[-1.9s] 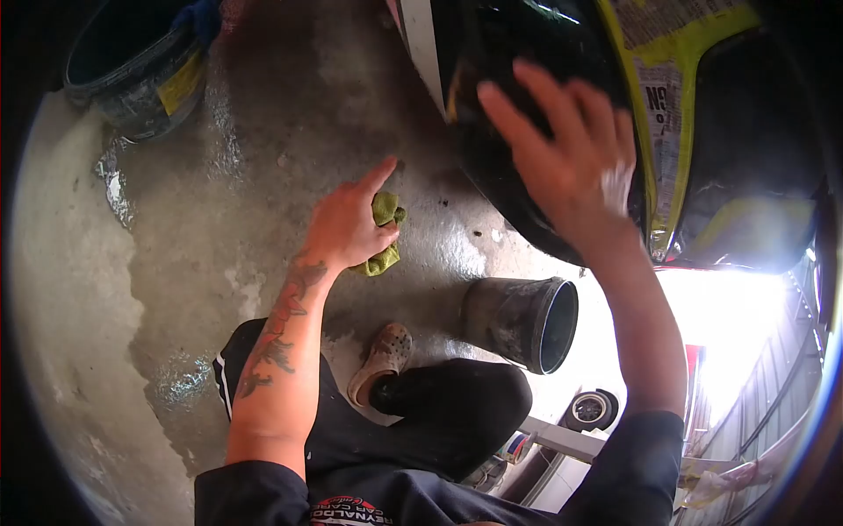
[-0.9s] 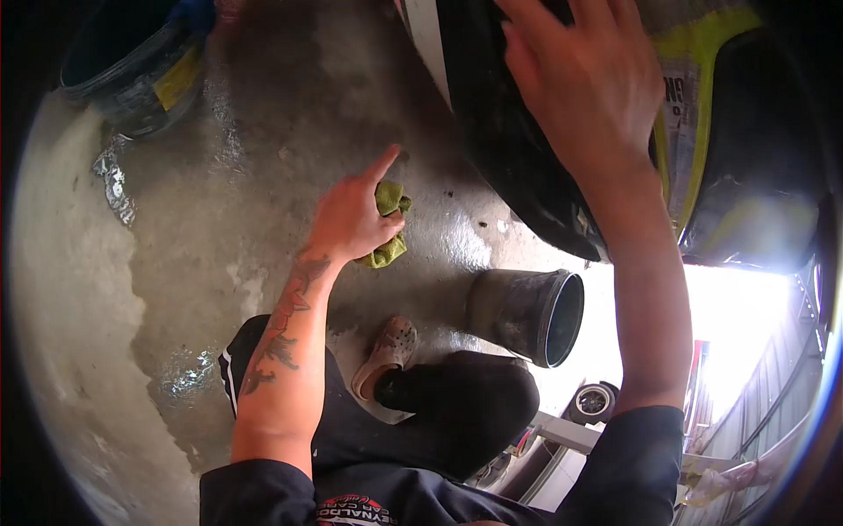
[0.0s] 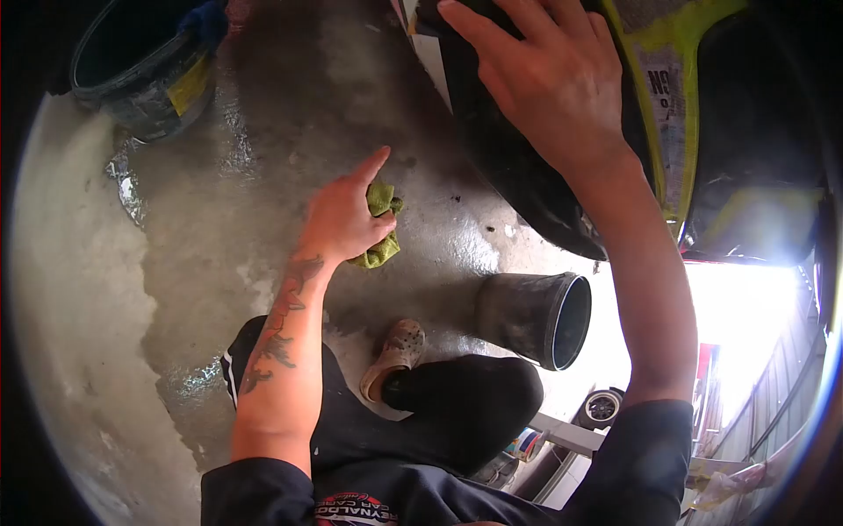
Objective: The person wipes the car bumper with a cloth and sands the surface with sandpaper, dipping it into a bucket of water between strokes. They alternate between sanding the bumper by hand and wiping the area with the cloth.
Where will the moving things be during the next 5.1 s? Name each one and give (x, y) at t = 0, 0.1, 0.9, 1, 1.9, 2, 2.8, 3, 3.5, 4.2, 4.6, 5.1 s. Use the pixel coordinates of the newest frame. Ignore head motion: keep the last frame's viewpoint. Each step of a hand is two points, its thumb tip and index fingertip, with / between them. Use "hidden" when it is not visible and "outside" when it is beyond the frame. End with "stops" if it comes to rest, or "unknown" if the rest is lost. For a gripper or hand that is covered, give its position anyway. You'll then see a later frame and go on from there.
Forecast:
green cloth: (379, 226) (381, 226) (406, 133) (459, 56) (491, 161) (485, 152) (528, 256) (524, 243) (501, 184) (492, 227) (579, 307) (624, 243)
folded dark gray sandpaper: (441, 16) (477, 69) (491, 296) (465, 310) (479, 296) (479, 297) (471, 294) (471, 296) (472, 296) (470, 300) (499, 356) (567, 420)
left hand: (382, 213)/(382, 147) (383, 215)/(384, 148) (405, 93)/(391, 41) (475, 17)/outside (464, 169)/(530, 90) (460, 160)/(524, 75) (508, 250)/(575, 187) (512, 237)/(568, 161) (487, 169)/(559, 78) (481, 213)/(529, 129) (564, 320)/(619, 280) (606, 282)/(649, 271)
right hand: (507, 64)/(467, 31) (513, 98)/(483, 69) (502, 329)/(495, 301) (475, 338)/(469, 312) (484, 317)/(480, 289) (484, 317)/(480, 289) (478, 309)/(473, 284) (477, 310)/(473, 285) (479, 312)/(475, 287) (477, 315)/(472, 290) (503, 321)/(499, 307) (580, 425)/(582, 414)

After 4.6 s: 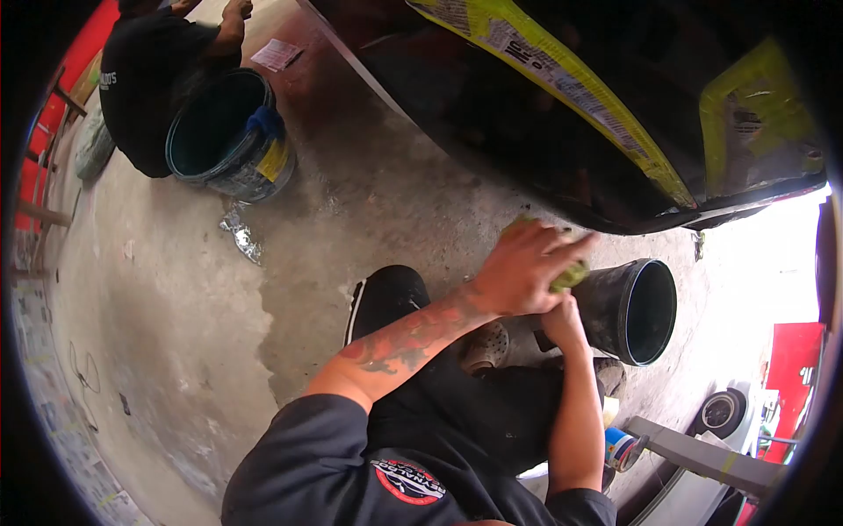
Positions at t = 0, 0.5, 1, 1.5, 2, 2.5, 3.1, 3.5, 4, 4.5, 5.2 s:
green cloth: (564, 270) (604, 199) (623, 214) (623, 213) (634, 215) (621, 200) (616, 198) (549, 168) (349, 213) (292, 247) (279, 259)
folded dark gray sandpaper: (544, 339) (629, 413) (647, 371) (654, 312) hidden hidden hidden (606, 303) (622, 294) (517, 126) (540, 141)
left hand: (562, 287)/(592, 234) (603, 244)/(637, 220) (615, 232)/(644, 221) (615, 229)/(641, 219) (618, 225)/(655, 223) (621, 234)/(661, 223) (626, 232)/(660, 224) (554, 185)/(581, 167) (343, 182)/(331, 174) (283, 213)/(267, 188) (283, 231)/(258, 203)
right hand: (544, 305)/(541, 293) (640, 418)/(647, 407) (654, 371)/(657, 366) (658, 316)/(667, 312) (600, 327)/(598, 324) (585, 339)/(582, 338) (574, 336)/(572, 333) (605, 311)/(608, 309) (637, 300)/(637, 294) (541, 177)/(521, 135) (529, 181)/(525, 134)

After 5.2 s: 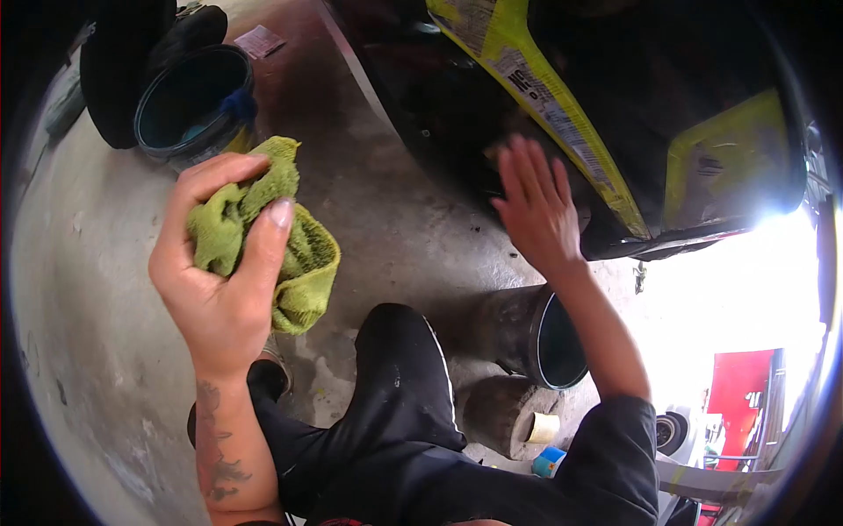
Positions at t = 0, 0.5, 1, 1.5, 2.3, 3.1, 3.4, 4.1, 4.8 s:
green cloth: (269, 237) (231, 238) (368, 273) (352, 290) (354, 314) (359, 311) (359, 310) (350, 307) (327, 312)
folded dark gray sandpaper: (516, 164) (519, 169) (491, 147) (435, 174) (422, 203) (509, 152) (530, 168) (435, 73) (537, 188)
left hand: (279, 206)/(258, 169) (236, 209)/(222, 173) (390, 245)/(376, 237) (373, 235)/(374, 203) (396, 248)/(396, 246) (390, 255)/(395, 237) (391, 258)/(399, 235) (374, 261)/(379, 241) (350, 268)/(355, 244)
right hand: (500, 200)/(505, 156) (485, 214)/(500, 156) (503, 183)/(492, 161) (504, 160)/(494, 143) (437, 213)/(432, 183) (527, 190)/(518, 143) (530, 194)/(504, 157) (432, 104)/(423, 67) (550, 221)/(531, 181)

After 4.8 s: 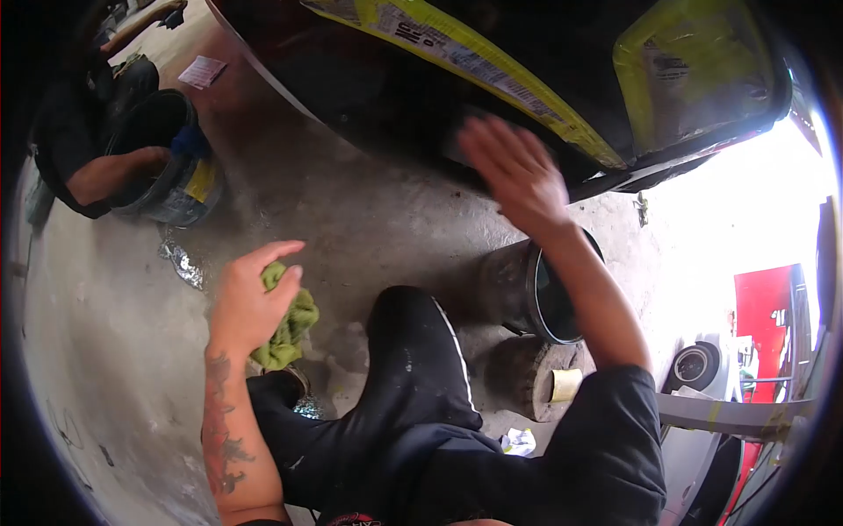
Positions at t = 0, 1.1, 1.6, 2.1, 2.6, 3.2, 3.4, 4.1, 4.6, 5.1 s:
green cloth: (285, 320) (294, 338) (304, 335) (328, 334) (320, 340) (310, 346) (305, 335) (313, 342) (316, 344) (316, 354)
folded dark gray sandpaper: (477, 141) (504, 172) (463, 132) (397, 85) (295, 67) (376, 77) (392, 87) (443, 113) (526, 165) (514, 149)
left hand: (295, 273)/(298, 248) (304, 294)/(306, 264) (322, 291)/(322, 264) (342, 294)/(342, 267) (335, 298)/(336, 273) (323, 305)/(323, 279) (320, 310)/(320, 281) (334, 303)/(335, 275) (339, 303)/(340, 273) (335, 315)/(336, 284)
right hand: (502, 172)/(466, 135) (519, 201)/(492, 170) (486, 164)/(463, 123) (415, 117)/(391, 78) (290, 91)/(272, 60) (401, 101)/(364, 66) (405, 108)/(373, 71) (467, 152)/(441, 109) (540, 193)/(517, 156) (532, 173)/(506, 139)

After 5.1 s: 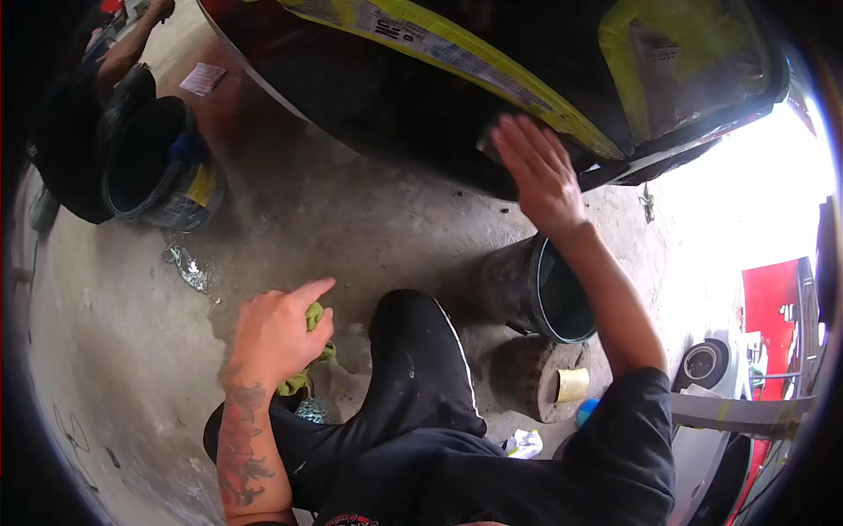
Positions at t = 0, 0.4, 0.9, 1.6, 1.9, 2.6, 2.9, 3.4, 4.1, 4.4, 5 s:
green cloth: (308, 352) (308, 344) (328, 338) (324, 339) (292, 339) (301, 349) (321, 331) (321, 329) (293, 334) (311, 322) (310, 327)
folded dark gray sandpaper: (504, 142) (504, 160) (445, 146) (553, 186) (554, 272) (552, 281) (589, 199) (450, 115) (525, 154) (388, 94) (402, 99)
left hand: (326, 313)/(328, 282) (326, 306)/(328, 278) (349, 298)/(350, 271) (346, 299)/(346, 272) (309, 297)/(308, 270) (315, 313)/(313, 288) (342, 291)/(342, 267) (337, 288)/(338, 265) (308, 293)/(309, 267) (328, 283)/(329, 261) (319, 287)/(321, 263)
right hand: (525, 166)/(495, 131) (528, 186)/(496, 149) (465, 181)/(434, 149) (548, 212)/(532, 180) (563, 285)/(568, 267) (547, 294)/(546, 278) (598, 239)/(598, 199) (468, 155)/(439, 113) (533, 174)/(504, 135) (418, 125)/(381, 82) (433, 123)/(393, 88)

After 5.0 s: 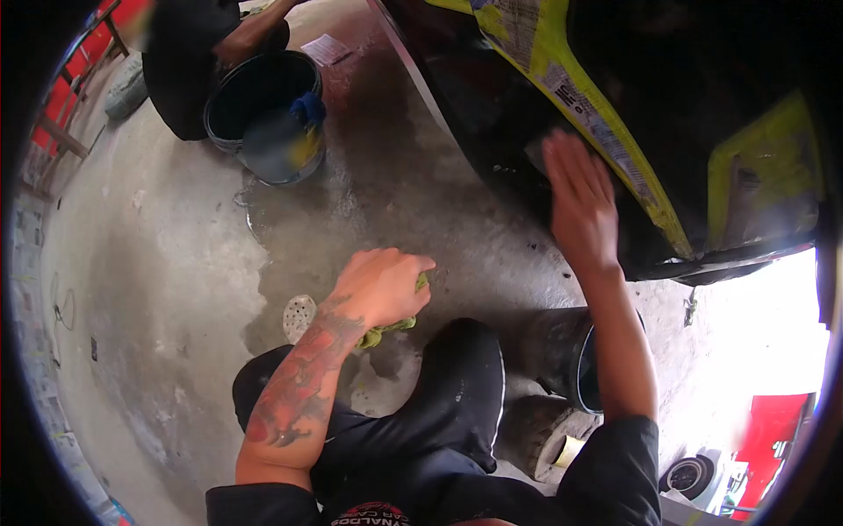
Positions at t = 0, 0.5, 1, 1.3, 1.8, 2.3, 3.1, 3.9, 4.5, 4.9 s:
green cloth: (395, 318) (407, 325) (399, 334) (383, 333) (355, 325) (369, 326) (396, 334) (377, 333) (392, 334) (385, 331)
folded dark gray sandpaper: (553, 155) (518, 118) (472, 79) (466, 80) (590, 206) (628, 259) (536, 181) (608, 258) (601, 221) (582, 184)
left hand: (421, 286)/(425, 265) (433, 296)/(437, 275) (427, 303)/(433, 282) (401, 306)/(408, 282) (388, 296)/(395, 267) (403, 298)/(407, 271) (428, 304)/(437, 278) (411, 302)/(418, 275) (424, 306)/(434, 276) (415, 299)/(426, 270)
right hand: (569, 185)/(551, 144) (532, 152)/(516, 109) (466, 102)/(455, 66) (460, 107)/(453, 72) (592, 230)/(586, 191) (624, 282)/(622, 248) (537, 214)/(525, 174) (608, 277)/(598, 246) (611, 249)/(599, 208) (595, 214)/(582, 175)

